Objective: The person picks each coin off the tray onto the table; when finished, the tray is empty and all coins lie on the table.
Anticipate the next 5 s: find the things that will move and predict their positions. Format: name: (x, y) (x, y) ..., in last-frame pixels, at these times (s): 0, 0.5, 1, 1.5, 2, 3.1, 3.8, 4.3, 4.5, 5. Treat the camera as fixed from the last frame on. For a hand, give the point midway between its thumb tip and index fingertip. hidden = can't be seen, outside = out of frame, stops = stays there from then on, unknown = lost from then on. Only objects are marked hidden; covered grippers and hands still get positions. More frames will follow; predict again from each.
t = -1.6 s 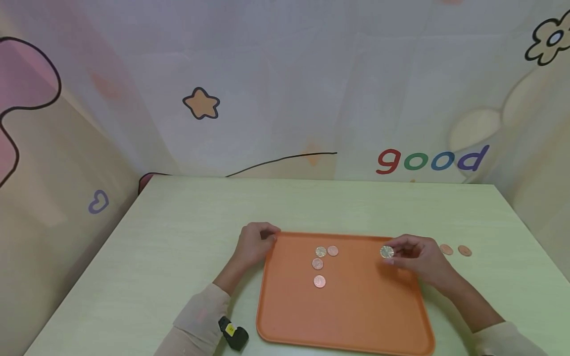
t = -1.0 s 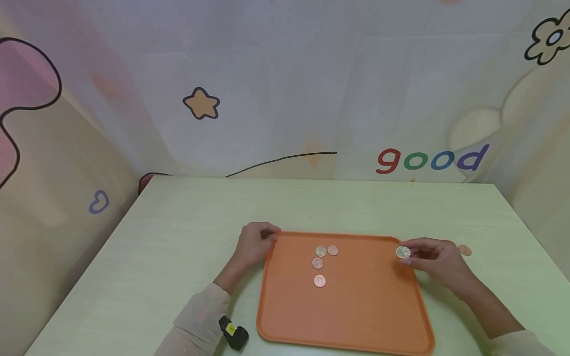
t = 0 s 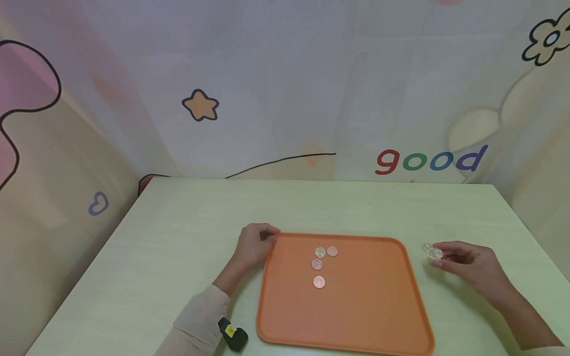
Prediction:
gold coin: (435, 254) (451, 255) (456, 263) (453, 263) stops
right hand: (425, 249) (439, 252) (446, 259) (443, 259) (442, 257) (443, 258) (451, 259) (454, 264) (451, 265) (430, 261)

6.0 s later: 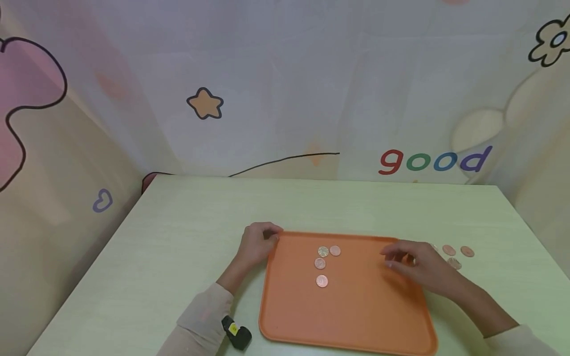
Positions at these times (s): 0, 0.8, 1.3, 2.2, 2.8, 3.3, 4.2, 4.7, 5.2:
right hand: (379, 254) (344, 247) (338, 246) (334, 248) (334, 249) (332, 250) (333, 252) (336, 248) (337, 246)

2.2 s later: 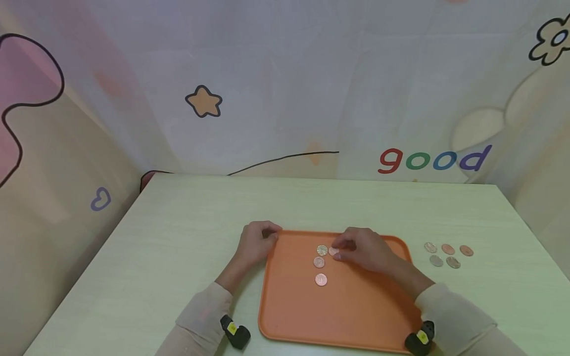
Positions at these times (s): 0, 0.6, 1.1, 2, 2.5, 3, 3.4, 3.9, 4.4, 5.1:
copper coin: (334, 251) (335, 252) (335, 252) (337, 252) (339, 250) (340, 249) (340, 248) (342, 248) (354, 245) (375, 245)
right hand: (333, 247) (333, 248) (331, 249) (332, 251) (335, 247) (336, 245) (336, 244) (339, 245) (350, 242) (368, 242)

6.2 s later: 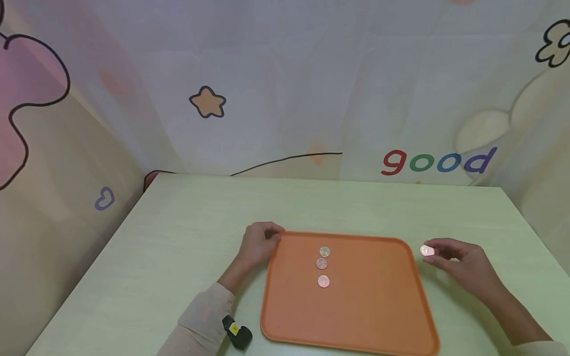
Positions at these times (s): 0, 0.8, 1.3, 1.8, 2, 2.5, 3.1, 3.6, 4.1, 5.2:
copper coin: (427, 251) (466, 259) (476, 265) stops
right hand: (418, 248) (452, 255) (465, 258) (467, 260) (467, 260) (467, 262) (470, 258) (475, 264) (458, 265) (370, 273)

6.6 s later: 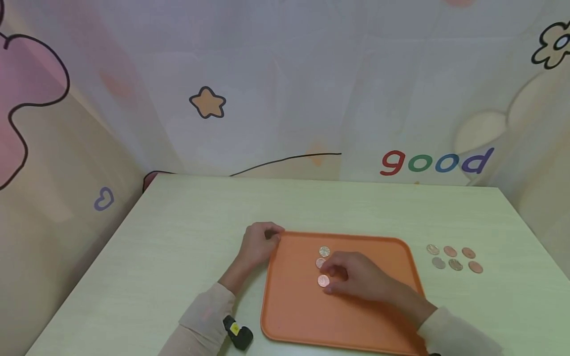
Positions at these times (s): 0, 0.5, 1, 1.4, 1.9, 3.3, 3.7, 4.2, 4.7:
copper coin: (323, 281) (323, 281) (322, 281) (323, 281) (323, 281) (336, 272) (350, 266) (379, 260) (417, 268)
right hand: (323, 274) (321, 274) (322, 275) (322, 276) (322, 276) (330, 267) (344, 259) (372, 254) (408, 263)

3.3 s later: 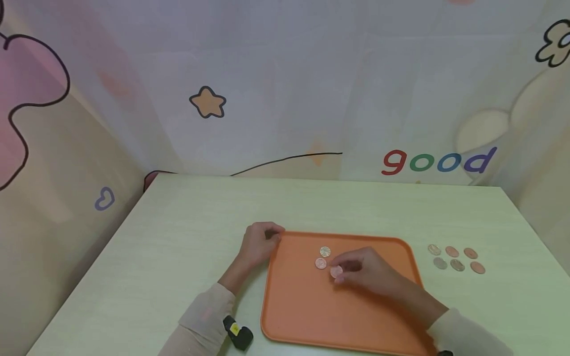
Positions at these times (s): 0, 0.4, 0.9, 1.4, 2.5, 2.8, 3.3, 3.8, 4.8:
copper coin: (337, 272) (351, 266) (380, 260) (419, 268) (448, 281) stops
right hand: (331, 267) (345, 259) (373, 255) (410, 263) (439, 274) (437, 271) (437, 270) (438, 269) (412, 268)

